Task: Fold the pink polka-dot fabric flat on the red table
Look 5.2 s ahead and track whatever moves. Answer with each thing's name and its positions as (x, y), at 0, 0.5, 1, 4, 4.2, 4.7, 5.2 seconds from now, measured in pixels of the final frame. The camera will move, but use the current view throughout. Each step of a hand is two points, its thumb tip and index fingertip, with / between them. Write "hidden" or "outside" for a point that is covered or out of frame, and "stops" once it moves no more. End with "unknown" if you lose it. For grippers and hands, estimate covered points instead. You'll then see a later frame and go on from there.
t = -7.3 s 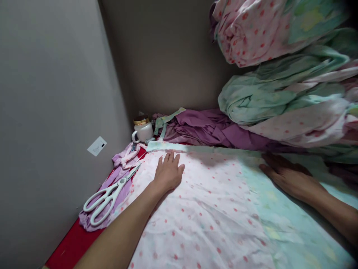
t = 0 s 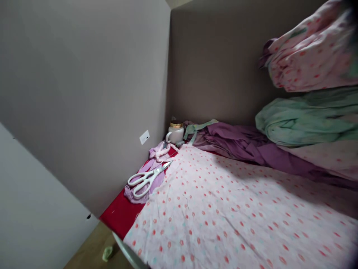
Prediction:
pink polka-dot fabric with mint panel: (235, 217) (223, 200) (232, 196) (240, 201) (251, 204) (247, 206) (247, 209)

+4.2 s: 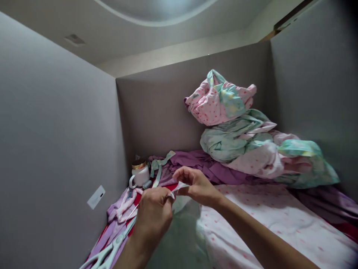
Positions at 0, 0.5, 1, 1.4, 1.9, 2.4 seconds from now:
pink polka-dot fabric with mint panel: (229, 232) (228, 230) (227, 232) (225, 233) (219, 233) (211, 238)
left hand: (170, 196)/(170, 204) (172, 196)/(170, 206) (171, 195)/(171, 207) (170, 194)/(169, 208) (166, 195)/(164, 209) (153, 218)/(156, 197)
right hand: (172, 195)/(173, 180) (173, 192)/(178, 191) (174, 191)/(179, 191) (174, 187)/(182, 190) (176, 179)/(180, 185) (176, 145)/(179, 149)

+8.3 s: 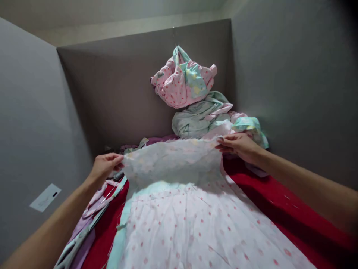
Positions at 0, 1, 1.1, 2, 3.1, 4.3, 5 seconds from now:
pink polka-dot fabric with mint panel: (190, 209) (195, 225) (196, 230) (199, 249) (194, 246) (182, 246) (171, 220)
left hand: (125, 162)/(124, 163) (146, 186)/(149, 182) (168, 183)/(167, 169) unknown

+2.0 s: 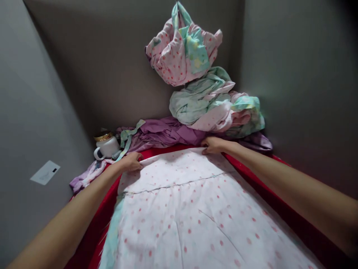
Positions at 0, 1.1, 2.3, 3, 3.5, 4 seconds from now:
pink polka-dot fabric with mint panel: (190, 213) (186, 210) (175, 209) (166, 191) (173, 203) (173, 203)
right hand: (203, 152)/(200, 148) (235, 170)/(224, 173) (168, 184)/(163, 178) (123, 184)/(132, 184) (133, 171)/(133, 171) (195, 163)/(194, 153)

